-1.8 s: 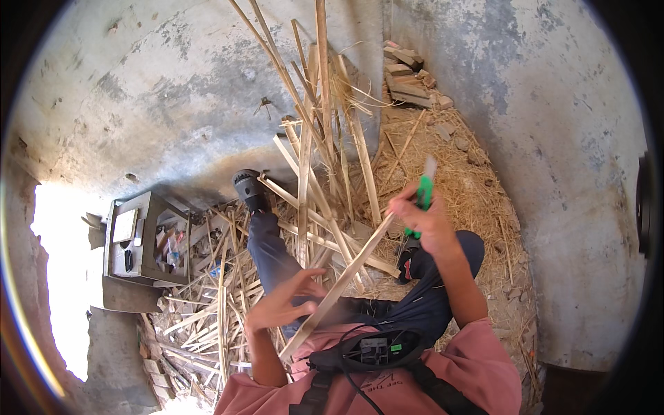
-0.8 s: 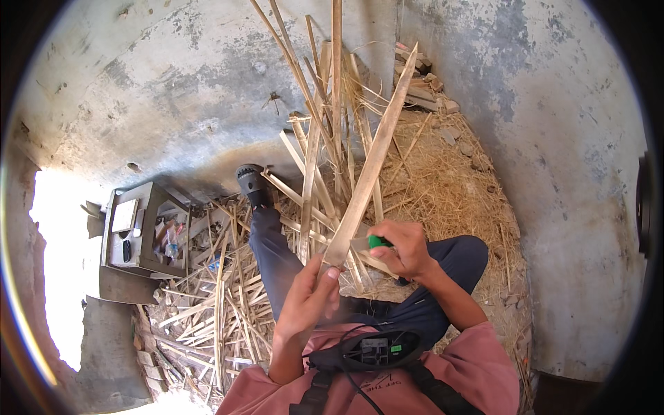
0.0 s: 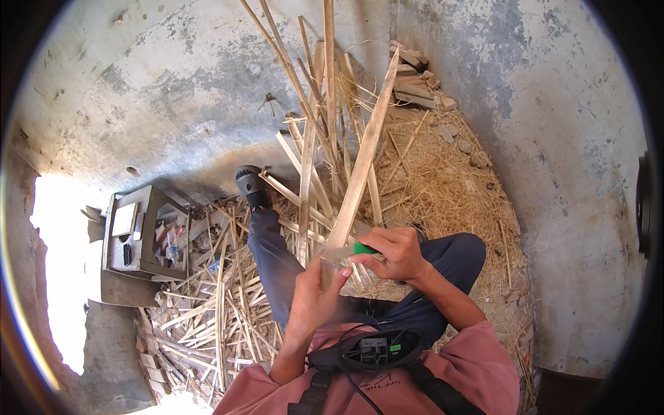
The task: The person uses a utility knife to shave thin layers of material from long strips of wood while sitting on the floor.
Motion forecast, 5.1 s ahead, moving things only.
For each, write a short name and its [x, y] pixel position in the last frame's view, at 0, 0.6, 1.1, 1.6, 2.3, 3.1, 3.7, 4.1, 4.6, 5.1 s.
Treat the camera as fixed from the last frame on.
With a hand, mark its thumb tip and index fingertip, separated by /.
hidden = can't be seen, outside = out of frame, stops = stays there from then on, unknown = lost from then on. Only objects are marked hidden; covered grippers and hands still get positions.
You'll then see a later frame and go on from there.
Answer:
long flat wooden strip: [360, 174] [356, 181] [376, 212] [361, 183] [358, 185] [359, 194] [354, 196] [360, 204] [362, 206] [360, 213]
green utility knife: [364, 248] [364, 244] [423, 191] [356, 257] [363, 245] [389, 219] [382, 227] [376, 232] stops
left hand: [350, 269]/[338, 251] [341, 272]/[333, 258] [345, 296]/[330, 288] [341, 274]/[321, 275] [342, 275]/[322, 282] [339, 281]/[324, 274] [338, 257]/[334, 259] [344, 262]/[338, 260] [346, 266]/[339, 264] [343, 273]/[336, 275]
right hand: [351, 261]/[360, 243] [351, 254]/[362, 239] [405, 194]/[410, 191] [343, 269]/[349, 252] [349, 255]/[357, 241] [371, 224]/[380, 215] [367, 235]/[374, 223] [359, 242]/[367, 227] [361, 240]/[371, 226] [367, 236]/[378, 227]

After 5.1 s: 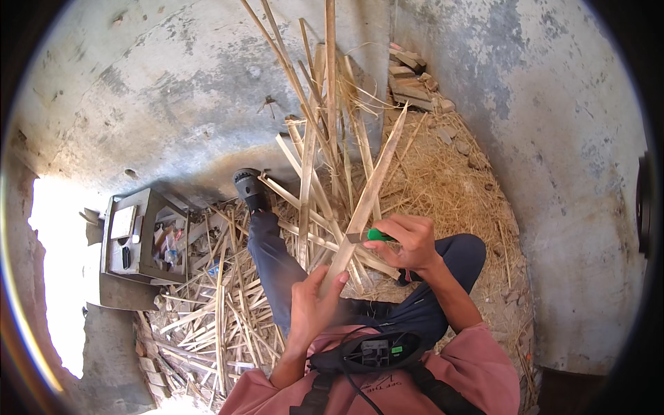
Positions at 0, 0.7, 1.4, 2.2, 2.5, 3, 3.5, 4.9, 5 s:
long flat wooden strip: [361, 215] [359, 214] [363, 231] [353, 216] [371, 245] [354, 247] [343, 242] [334, 251] [331, 249]
green utility knife: [379, 236] [369, 250] [426, 189] [367, 248] [449, 181] [393, 216] [384, 224] [373, 239] [366, 245]
left hand: [345, 275]/[338, 278] [337, 279]/[346, 284] [332, 294]/[345, 298] [332, 285]/[340, 289] [337, 304]/[341, 308] [336, 290]/[327, 285] [341, 262]/[331, 250] [337, 264]/[326, 266] [339, 263]/[328, 263]
right hand: [369, 238]/[380, 228] [355, 264]/[365, 246] [408, 196]/[412, 194] [356, 257]/[365, 242] [430, 177]/[430, 180] [368, 224]/[365, 221] [371, 232]/[370, 224] [361, 245]/[369, 233] [352, 254]/[361, 240]

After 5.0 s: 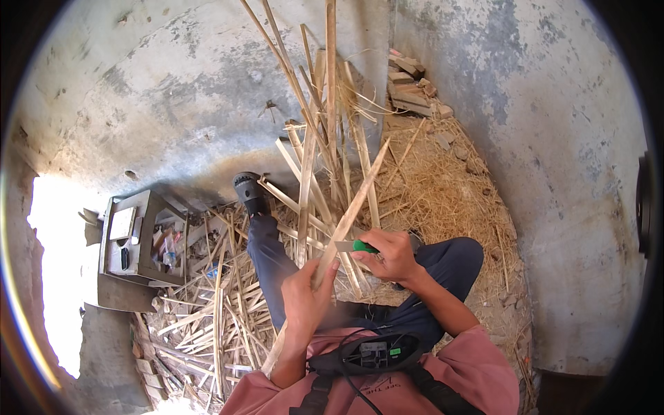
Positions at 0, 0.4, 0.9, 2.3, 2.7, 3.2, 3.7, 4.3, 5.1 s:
long flat wooden strip: [331, 251] [338, 250] [335, 270] [328, 255] [332, 254] [330, 267] [328, 265] [319, 263] [331, 255]
green utility knife: [365, 247] [363, 248] [444, 187] [372, 240] [354, 255] [396, 210] [383, 225] [421, 201] [353, 253]
left hand: [339, 265]/[327, 265] [344, 266]/[332, 263] [335, 285]/[325, 285] [322, 272]/[332, 280] [330, 270]/[328, 278] [329, 282]/[323, 290] [334, 274]/[320, 282] [323, 269]/[311, 279] [333, 265]/[326, 275]
right hand: [352, 256]/[361, 243] [350, 255]/[362, 244] [428, 185]/[430, 186] [359, 245]/[366, 233] [342, 265]/[352, 253] [381, 212]/[387, 210] [359, 232]/[365, 223] [399, 198]/[400, 192] [340, 261]/[349, 250]

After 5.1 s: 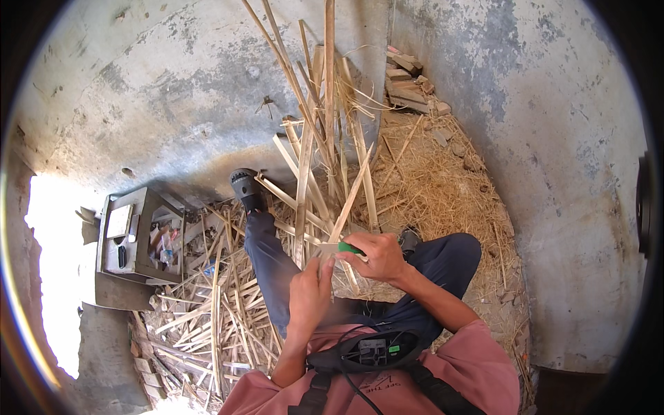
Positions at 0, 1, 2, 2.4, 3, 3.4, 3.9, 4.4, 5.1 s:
long flat wooden strip: [328, 251] [321, 258] [326, 271] [323, 258] [325, 254] [328, 270] [321, 258] [329, 251] [334, 276]
green utility knife: [351, 249] [358, 243] [412, 187] [357, 244] [350, 250] [410, 187] [353, 249] [353, 250] [432, 179]
left hand: [330, 261]/[323, 271] [330, 268]/[319, 274] [328, 278]/[321, 288] [320, 266]/[325, 280] [326, 264]/[319, 275] [327, 283]/[317, 290] [332, 271]/[317, 274] [340, 270]/[321, 274] [334, 293]/[321, 299]
right hand: [338, 257]/[346, 246] [347, 250]/[352, 239] [395, 192]/[397, 192] [346, 249]/[352, 238] [341, 252]/[348, 242] [396, 188]/[402, 188] [342, 257]/[349, 244] [340, 261]/[349, 246] [413, 177]/[411, 180]

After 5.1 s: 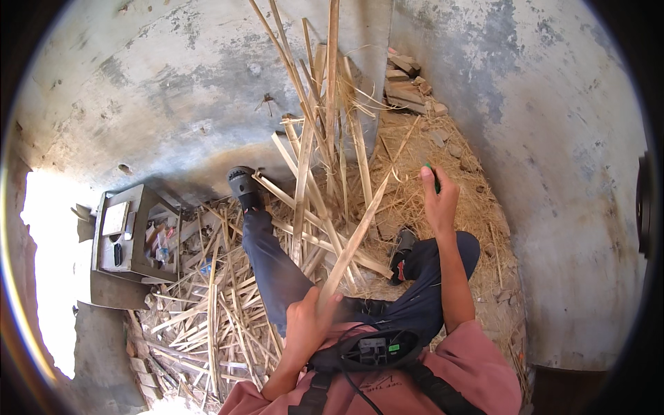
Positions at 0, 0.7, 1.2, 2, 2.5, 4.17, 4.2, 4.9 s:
long flat wooden strip: [336, 273] [334, 260] [341, 254] [353, 232] [368, 203] [360, 194] [360, 194] [364, 213]
green utility knife: [434, 178] [400, 207] [401, 210] [442, 196] [424, 202] [360, 244] [360, 244] [431, 184]
left hand: [337, 291]/[323, 297] [342, 268]/[325, 269] [357, 246]/[345, 241] [316, 276]/[298, 250] [329, 269]/[314, 254] [335, 271]/[327, 261] [335, 271]/[327, 261] [333, 293]/[323, 283]
right hand: [416, 175]/[413, 179] [379, 205]/[376, 202] [375, 208]/[378, 209] [429, 179]/[430, 182] [420, 195]/[410, 190] [347, 252]/[358, 241] [346, 253]/[358, 241] [417, 184]/[416, 187]

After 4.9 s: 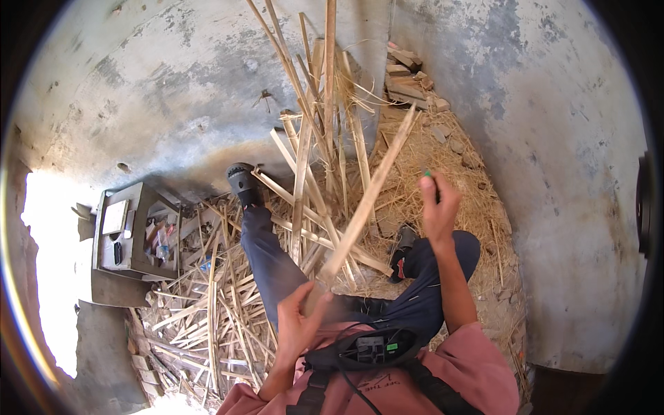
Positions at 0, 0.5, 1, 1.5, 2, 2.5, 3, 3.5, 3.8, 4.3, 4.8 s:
long flat wooden strip: [362, 212] [359, 194] [361, 205] [362, 202] [361, 201] [364, 234] [340, 229] [353, 194] [352, 194] [351, 203] [348, 213]
green utility knife: [431, 183] [359, 244] [391, 212] [367, 238] [365, 237] [427, 185] [419, 188] [354, 246] [354, 245] [366, 230] [401, 204]
left hand: [330, 294]/[321, 283] [334, 273]/[318, 260] [331, 286]/[321, 274] [331, 282]/[316, 269] [333, 277]/[320, 265] [327, 307]/[322, 294] [308, 303]/[301, 292] [329, 271]/[322, 261] [330, 267]/[323, 261] [325, 274]/[319, 264] [322, 284]/[314, 274]
right hand: [416, 182]/[415, 186] [345, 253]/[355, 241] [380, 210]/[386, 207] [353, 246]/[363, 235] [350, 246]/[360, 236] [411, 182]/[413, 181] [410, 181]/[407, 183] [342, 257]/[349, 243] [340, 255]/[352, 244] [353, 237]/[362, 227] [387, 203]/[391, 201]

